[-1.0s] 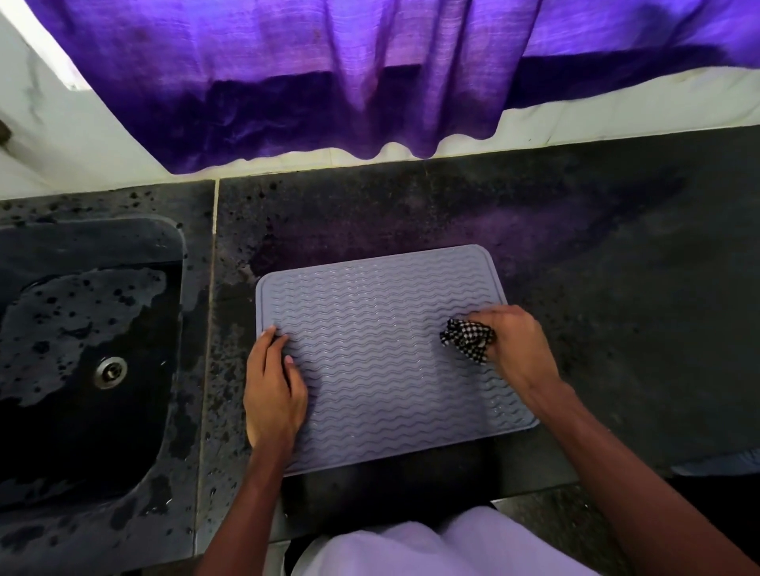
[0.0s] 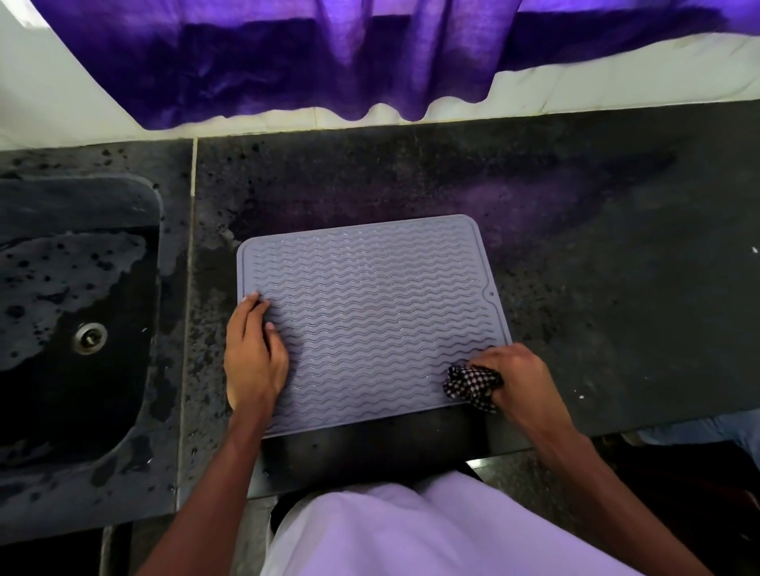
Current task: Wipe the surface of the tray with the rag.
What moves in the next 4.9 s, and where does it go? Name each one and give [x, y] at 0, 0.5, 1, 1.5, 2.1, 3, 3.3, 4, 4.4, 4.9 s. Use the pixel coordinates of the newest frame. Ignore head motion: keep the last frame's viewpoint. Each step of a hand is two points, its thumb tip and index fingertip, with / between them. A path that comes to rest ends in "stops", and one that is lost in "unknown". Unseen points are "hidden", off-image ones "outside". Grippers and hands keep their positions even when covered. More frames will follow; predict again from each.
black-and-white checkered rag: [473, 385] [425, 391] [341, 409] [272, 426] [499, 387] [416, 323] [512, 294] [482, 271] [502, 281] [512, 349]
left hand: [264, 327]/[263, 305] [249, 333]/[260, 307] [255, 326]/[261, 304] [257, 325]/[264, 304] [254, 323]/[262, 304] [262, 329]/[259, 306] stops
right hand: [498, 393]/[468, 371] [434, 398]/[416, 377] [365, 430]/[341, 395] [299, 417]/[277, 406] [522, 405]/[496, 372] [428, 334]/[419, 306] [534, 304]/[525, 286] [485, 269]/[494, 268] [502, 285]/[496, 281] [527, 355]/[512, 350]

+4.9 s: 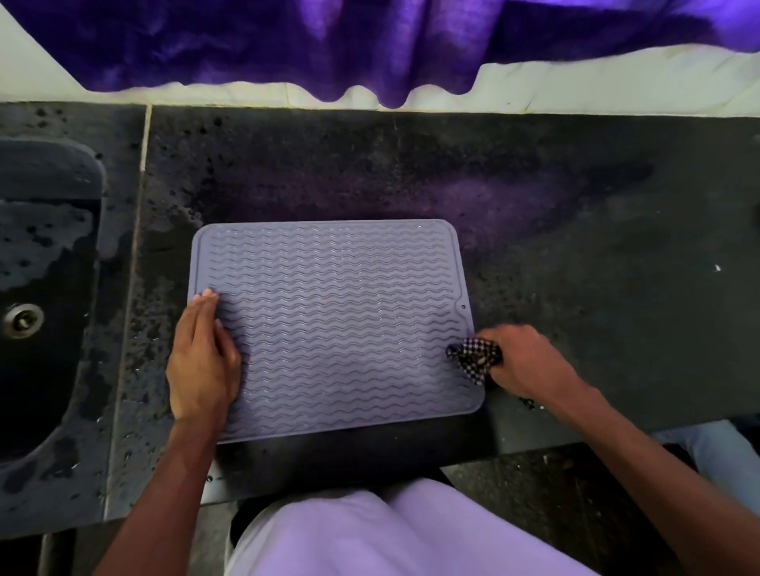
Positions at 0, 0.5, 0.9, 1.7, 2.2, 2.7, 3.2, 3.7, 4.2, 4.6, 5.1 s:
black-and-white checkered rag: [476, 357] [495, 380] [422, 452] [335, 464] [275, 304] [207, 295] [229, 393] [209, 428] [390, 362] [438, 356] [440, 347]
left hand: [212, 324]/[208, 296] [211, 323]/[208, 297] [212, 323]/[209, 297] [213, 321]/[210, 295] [186, 369]/[186, 352] [165, 364]/[151, 327] [171, 354]/[162, 320] [211, 317]/[198, 295] [251, 331]/[210, 304] [249, 318]/[206, 282] [313, 315]/[283, 275]
right hand: [491, 365]/[477, 358] [503, 389]/[490, 380] [429, 470]/[415, 453] [319, 471]/[309, 459] [249, 288]/[258, 268] [188, 275]/[196, 270] [207, 371]/[215, 347] [206, 413]/[211, 394] [378, 350]/[389, 325] [434, 347]/[437, 324] [434, 337]/[440, 314]

